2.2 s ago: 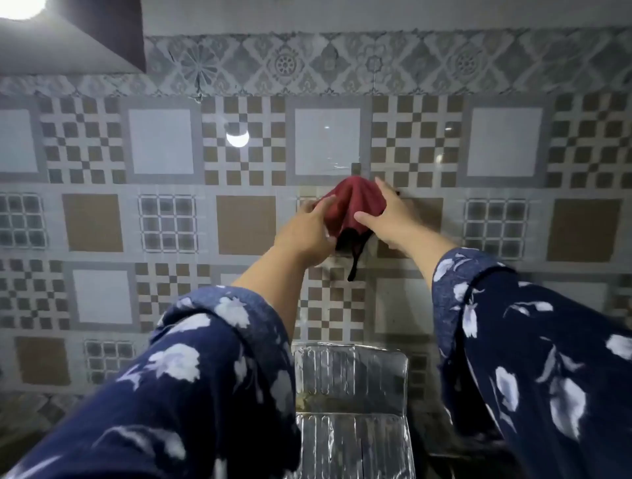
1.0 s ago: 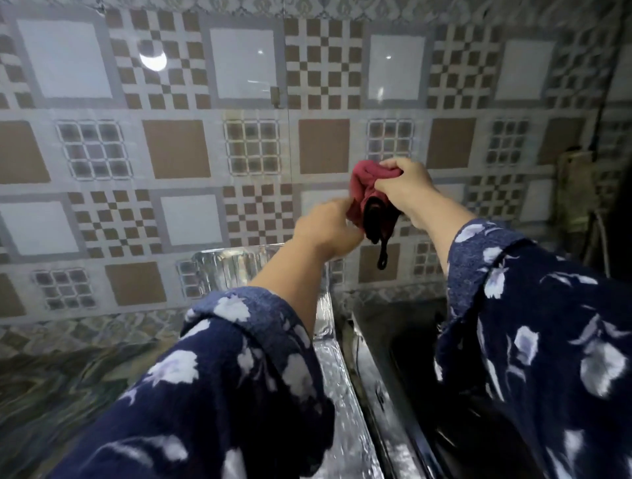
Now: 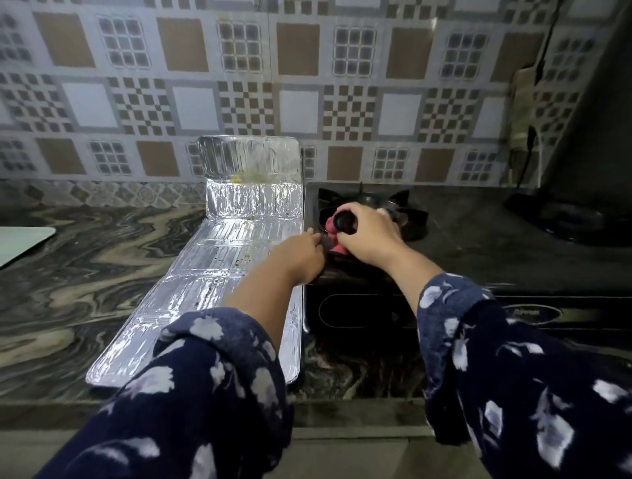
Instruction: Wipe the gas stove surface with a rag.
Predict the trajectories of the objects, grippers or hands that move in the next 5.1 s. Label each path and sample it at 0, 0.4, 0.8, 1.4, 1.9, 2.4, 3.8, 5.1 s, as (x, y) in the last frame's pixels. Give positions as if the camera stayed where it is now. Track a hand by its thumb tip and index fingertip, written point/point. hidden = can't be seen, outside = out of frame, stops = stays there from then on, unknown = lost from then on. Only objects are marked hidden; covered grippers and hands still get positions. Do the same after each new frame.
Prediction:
red rag with black trim: (339, 227) (329, 244) (367, 245) (402, 247) (474, 246) (522, 249) outside (468, 227)
left hand: (318, 244)/(320, 234) (312, 255)/(320, 232) (312, 252)/(317, 231) (379, 255)/(368, 234) (439, 252)/(414, 235) (481, 251)/(453, 241) (593, 237)/(567, 241) (434, 206)/(427, 207)
right hand: (339, 233)/(339, 206) (329, 243)/(326, 240) (371, 246)/(364, 239) (400, 251)/(393, 241) (474, 254)/(463, 244) (525, 256)/(512, 243) outside (471, 235)/(459, 221)

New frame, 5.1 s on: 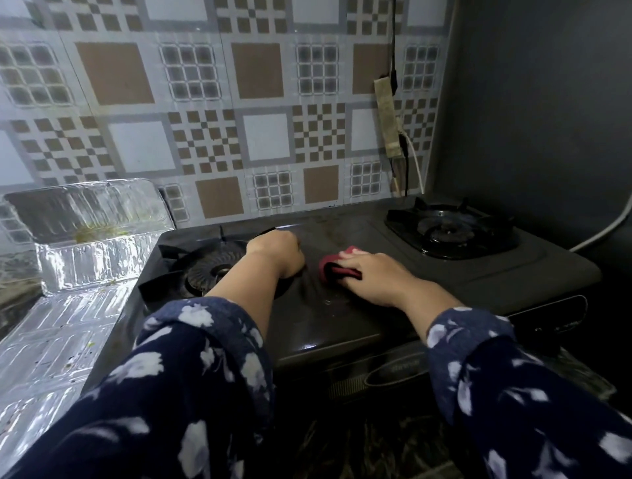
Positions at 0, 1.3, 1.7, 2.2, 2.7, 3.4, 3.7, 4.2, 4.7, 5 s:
red rag with black trim: (336, 266) (323, 212) (335, 207) (372, 201) (422, 190) (313, 214) (263, 219) (243, 225) (201, 233) (157, 238)
left hand: (296, 247)/(295, 246) (301, 211)/(295, 217) (317, 209)/(312, 210) (357, 201)/(354, 200) (376, 198)/(370, 196) (287, 206)/(288, 211) (213, 220)/(211, 225) (154, 243)/(151, 245) (157, 263)/(156, 255) (156, 261)/(155, 257)
right hand: (339, 277)/(328, 259) (319, 219)/(316, 218) (345, 218)/(330, 209) (384, 200)/(380, 206) (435, 193)/(424, 195) (315, 216)/(315, 221) (259, 222)/(253, 226) (251, 221)/(237, 218) (204, 228)/(186, 228) (163, 238)/(150, 222)

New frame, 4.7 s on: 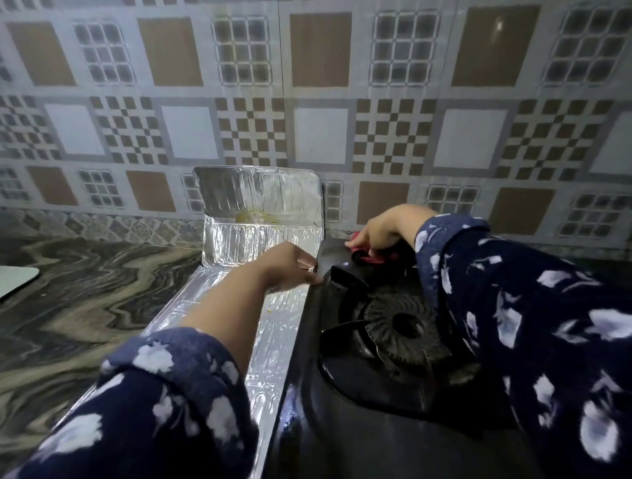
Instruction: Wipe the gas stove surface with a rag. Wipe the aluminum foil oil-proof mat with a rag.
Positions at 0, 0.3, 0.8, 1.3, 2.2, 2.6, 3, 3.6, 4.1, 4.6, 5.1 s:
red rag with black trim: (367, 252) (324, 249) (314, 259) (291, 289) (261, 478) outside outside outside outside (99, 450) (122, 435)
aluminum foil oil-proof mat: (276, 311) (276, 311) (276, 311) (276, 311) (276, 311) (276, 311) (228, 325) (235, 319) (249, 309) stops
left hand: (321, 281)/(317, 267) (321, 279)/(316, 270) (311, 293)/(317, 288) (270, 346)/(308, 338) outside/(272, 453) outside outside outside outside outside/(52, 458) (79, 471)/(100, 413)
right hand: (376, 248)/(351, 240) (332, 252)/(318, 226) (329, 256)/(321, 259) (301, 276)/(307, 271) outside/(300, 471) outside outside outside/(67, 478) outside/(190, 466) (87, 462)/(108, 417) (121, 440)/(120, 409)

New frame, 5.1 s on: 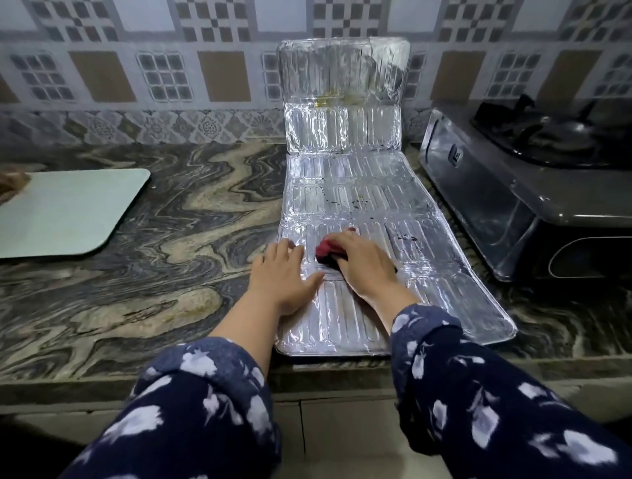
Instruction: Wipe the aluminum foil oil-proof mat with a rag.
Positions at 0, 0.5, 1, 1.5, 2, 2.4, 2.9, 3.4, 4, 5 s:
red rag with black trim: (332, 251) (386, 224) (366, 235) (314, 214) (337, 190) (384, 200) (314, 185) (371, 175) (313, 168) (383, 201)
left hand: (321, 270)/(300, 245) (326, 271)/(298, 238) (322, 262)/(299, 245) (318, 232)/(298, 209) (317, 232)/(297, 208) (317, 232)/(297, 211) (317, 205)/(304, 187) (318, 204)/(303, 186) (319, 205)/(304, 187) (325, 215)/(307, 197)
right hand: (334, 253)/(323, 236) (388, 232)/(381, 211) (379, 236)/(361, 223) (315, 215)/(305, 202) (338, 192)/(334, 179) (398, 201)/(385, 186) (318, 184)/(309, 174) (377, 178)/(372, 162) (314, 171)/(303, 160) (375, 209)/(378, 191)

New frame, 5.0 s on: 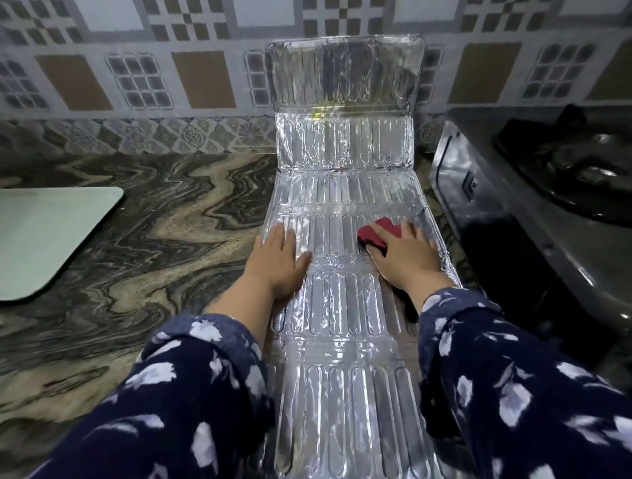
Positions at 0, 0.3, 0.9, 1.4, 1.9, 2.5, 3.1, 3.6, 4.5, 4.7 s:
red rag with black trim: (379, 234) (383, 257) (387, 320) (379, 335) (378, 299) (343, 298) (304, 230) (375, 224) (313, 201) (329, 198)
aluminum foil oil-proof mat: (348, 210) (349, 227) (344, 277) (340, 288) (345, 286) (314, 300) (322, 284) stops
left hand: (307, 251)/(290, 226) (303, 274)/(286, 244) (291, 340)/(273, 295) (279, 342)/(276, 299) (356, 335)/(319, 293) (335, 332)/(302, 291) (350, 313)/(298, 277) (354, 318)/(296, 275) (347, 271)/(293, 238) (346, 272)/(294, 239)
right hand: (368, 244)/(374, 220) (373, 269)/(378, 241) (377, 335)/(382, 296) (385, 353)/(375, 311) (398, 306)/(371, 280) (351, 313)/(328, 281) (315, 238)/(295, 218) (381, 239)/(368, 217) (320, 207)/(307, 191) (327, 205)/(326, 188)

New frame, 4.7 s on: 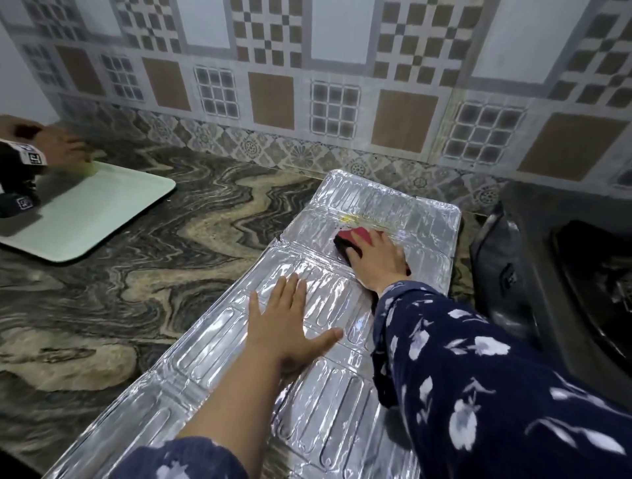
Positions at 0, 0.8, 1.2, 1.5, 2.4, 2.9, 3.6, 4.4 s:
red rag with black trim: (354, 241) (339, 216) (389, 219) (317, 214) (407, 237) (361, 261) (365, 307) (386, 322)
left hand: (342, 330)/(303, 276) (338, 303)/(300, 253) (339, 302)/(300, 254) (336, 302)/(300, 253) (340, 305)/(300, 254) (338, 306)/(300, 255) (339, 302)/(306, 257) (348, 374)/(315, 301)
right hand: (349, 248)/(355, 229) (336, 219)/(337, 206) (395, 227)/(389, 214) (312, 215)/(315, 204) (410, 243)/(419, 238) (363, 275)/(369, 257) (361, 324)/(373, 290) (397, 339)/(395, 326)

